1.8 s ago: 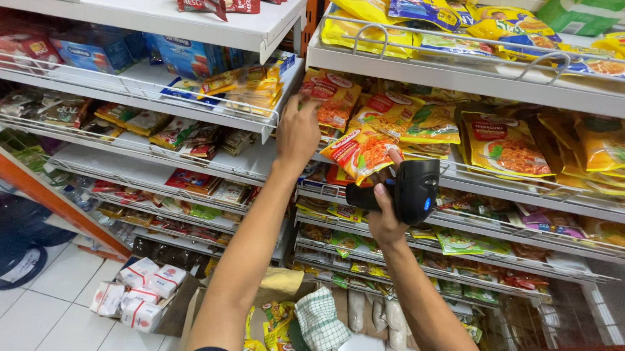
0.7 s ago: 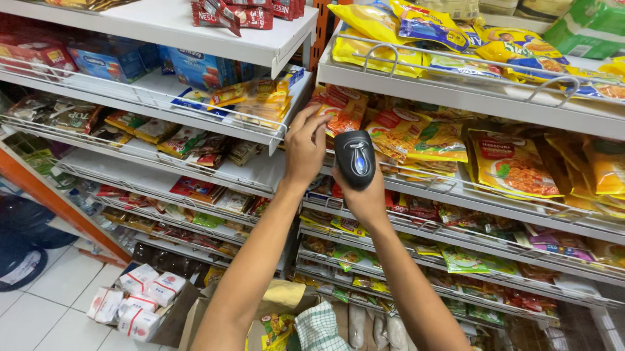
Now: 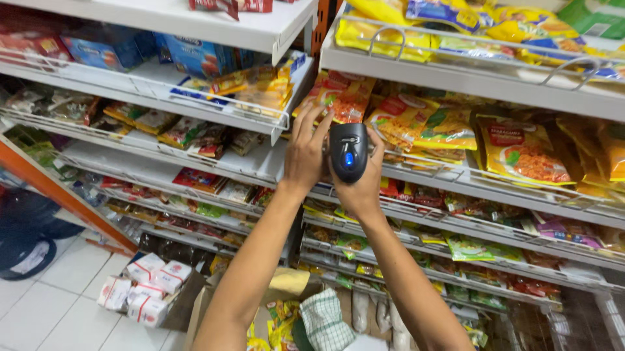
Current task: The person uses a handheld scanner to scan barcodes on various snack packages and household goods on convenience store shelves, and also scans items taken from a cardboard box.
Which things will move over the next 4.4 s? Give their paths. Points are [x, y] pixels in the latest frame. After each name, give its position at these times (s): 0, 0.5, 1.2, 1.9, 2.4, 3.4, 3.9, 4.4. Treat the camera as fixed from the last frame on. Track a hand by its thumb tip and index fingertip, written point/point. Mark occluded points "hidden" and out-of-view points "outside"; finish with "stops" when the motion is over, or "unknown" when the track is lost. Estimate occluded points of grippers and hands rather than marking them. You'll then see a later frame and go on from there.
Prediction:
black handheld barcode scanner: [348, 152] [308, 251] [285, 306] [297, 312] [295, 311] [283, 286] [289, 284] [341, 281]
yellow Sasa packet with green label: hidden hidden hidden [292, 318] [276, 319] [256, 318] [266, 307] [306, 297]
left hand: [327, 136]/[331, 110] [275, 256]/[272, 243] [272, 324]/[270, 317] [297, 337]/[297, 333] [274, 310]/[275, 312] [253, 330]/[247, 306] [264, 313]/[271, 301] [301, 306]/[286, 284]
right hand: [330, 160]/[338, 140] [289, 260]/[295, 250] [276, 318]/[284, 313] [286, 322]/[290, 321] [284, 321]/[288, 321] [267, 305]/[274, 289] [275, 300]/[279, 293] [322, 300]/[329, 288]

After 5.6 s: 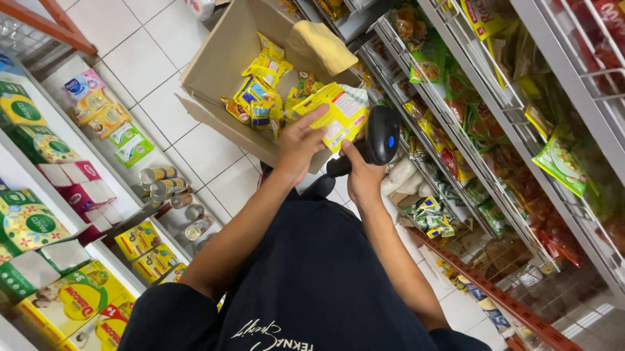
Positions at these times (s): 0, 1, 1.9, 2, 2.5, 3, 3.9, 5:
black handheld barcode scanner: [381, 136] [290, 123] [336, 86] [344, 83] [412, 84] [535, 121] outside outside
yellow Sasa packet with green label: [334, 115] [262, 42] [291, 52] [290, 54] [357, 70] [474, 77] outside outside
left hand: [328, 131]/[328, 109] [265, 93]/[269, 52] [276, 91]/[279, 62] [283, 91]/[286, 63] [343, 61]/[350, 48] [451, 81]/[465, 40] outside outside
right hand: [344, 143]/[358, 135] [271, 143]/[286, 141] [292, 99]/[314, 77] [302, 96]/[325, 73] [365, 93]/[388, 72] [477, 103]/[496, 100] outside outside

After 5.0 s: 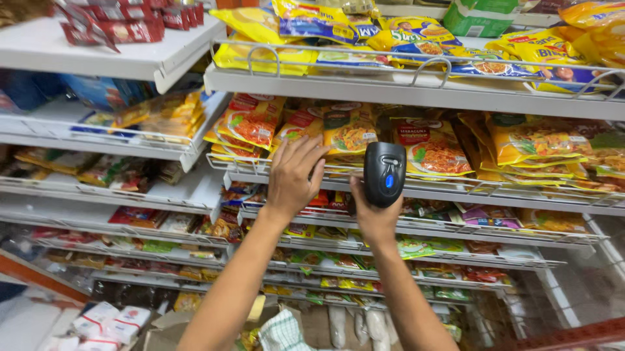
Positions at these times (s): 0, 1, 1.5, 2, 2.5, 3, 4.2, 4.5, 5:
black handheld barcode scanner: [385, 174] [256, 299] [255, 298] [255, 297] [259, 292] [262, 283] [262, 291] [271, 289] [275, 286]
yellow and red Sasa seasoning packet: hidden hidden hidden hidden [221, 306] [232, 308] [240, 323] [243, 325] [244, 314]
left hand: [326, 161]/[330, 144] [224, 343]/[215, 335] [239, 308]/[230, 305] [233, 283]/[228, 281] [228, 307]/[224, 304] [213, 325]/[218, 310] [241, 348]/[237, 325] [237, 330]/[243, 319] [243, 316]/[241, 304]
right hand: [353, 181]/[363, 172] [248, 314]/[258, 312] [247, 311]/[255, 306] [247, 312]/[256, 310] [250, 304]/[256, 300] [251, 296]/[255, 287] [251, 307]/[249, 306] [260, 315]/[262, 307] [262, 315]/[267, 298]

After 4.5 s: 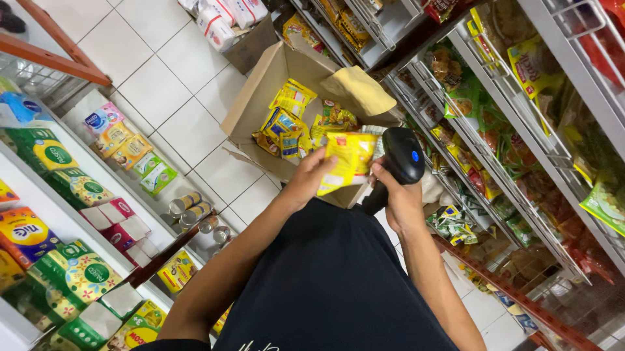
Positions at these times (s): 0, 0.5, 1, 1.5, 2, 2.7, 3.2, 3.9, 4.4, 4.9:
black handheld barcode scanner: [402, 155] [409, 156] [428, 144] [384, 156] [367, 166] [385, 158] [426, 133] [479, 133] [525, 160] outside
yellow and red Sasa seasoning packet: [346, 161] [359, 154] [364, 137] [338, 98] [335, 96] [347, 120] [392, 123] [399, 150] [475, 136] outside
left hand: [335, 159]/[343, 152] [358, 157]/[357, 140] [358, 164]/[364, 135] [340, 145]/[340, 99] [340, 141]/[340, 100] [345, 140]/[350, 126] [375, 161]/[375, 132] [393, 129]/[398, 114] [477, 96]/[483, 96] [581, 148]/outside
right hand: [374, 169]/[378, 162] [375, 171]/[389, 158] [390, 160]/[403, 146] [360, 173]/[363, 168] [346, 187]/[346, 178] [362, 173]/[371, 156] [379, 144]/[396, 125] [427, 136]/[450, 126] [469, 155]/[499, 140] outside

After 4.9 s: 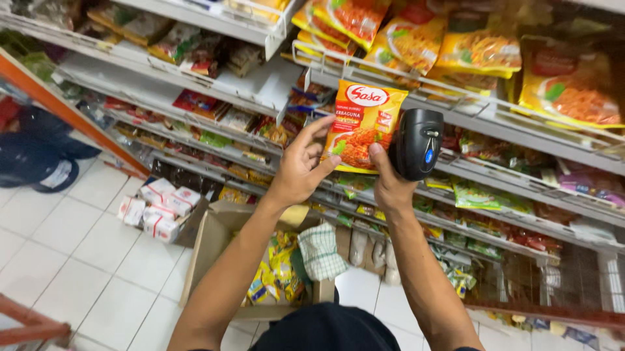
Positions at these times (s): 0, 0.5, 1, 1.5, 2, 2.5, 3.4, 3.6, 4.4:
black handheld barcode scanner: [419, 143] [411, 96] [400, 81] [384, 78] [309, 180] [290, 237] [279, 269] [283, 268] [277, 264]
yellow and red Sasa seasoning packet: [363, 127] [351, 49] [367, 24] [367, 24] hidden hidden hidden hidden hidden
left hand: [337, 159]/[331, 120] [333, 76]/[328, 54] [343, 44]/[337, 33] [339, 64]/[341, 38] [268, 181]/[272, 170] [259, 256]/[254, 249] [275, 272]/[272, 262] [266, 267]/[259, 263] [275, 264]/[274, 263]
right hand: [372, 148]/[386, 134] [371, 107]/[389, 88] [361, 96]/[374, 74] [358, 87]/[387, 61] [291, 184]/[293, 167] [279, 246]/[287, 245] [284, 278]/[280, 265] [287, 281]/[285, 268] [280, 273]/[280, 264]

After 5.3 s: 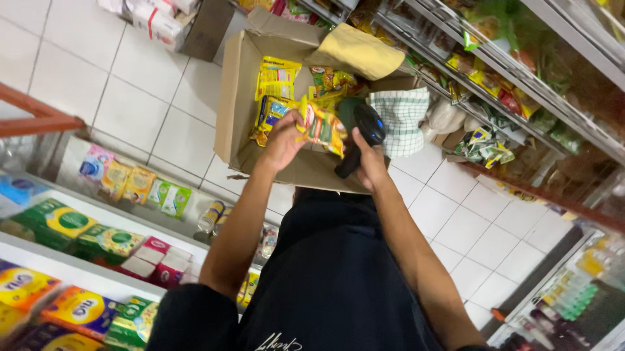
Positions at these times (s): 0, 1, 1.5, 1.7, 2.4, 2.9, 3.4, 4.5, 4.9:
black handheld barcode scanner: [362, 122] [376, 155] [384, 159] [409, 162] [438, 188] [480, 184] [484, 200] [492, 186] [465, 177]
yellow Sasa packet with green label: [321, 128] [330, 168] [339, 169] [360, 172] [405, 169] [427, 184] [426, 207] [434, 215] [401, 207]
left hand: [302, 133]/[300, 126] [330, 165]/[333, 151] [346, 178]/[337, 152] [365, 190]/[354, 153] [406, 186]/[400, 160] [420, 198]/[417, 181] [416, 212]/[416, 210] [428, 212]/[422, 210] [395, 202]/[382, 208]
right hand: [353, 132]/[354, 126] [349, 178]/[356, 151] [357, 184]/[365, 154] [379, 186]/[386, 156] [415, 208]/[417, 189] [446, 201]/[458, 188] [462, 216]/[468, 204] [462, 209]/[465, 193] [435, 198]/[439, 182]

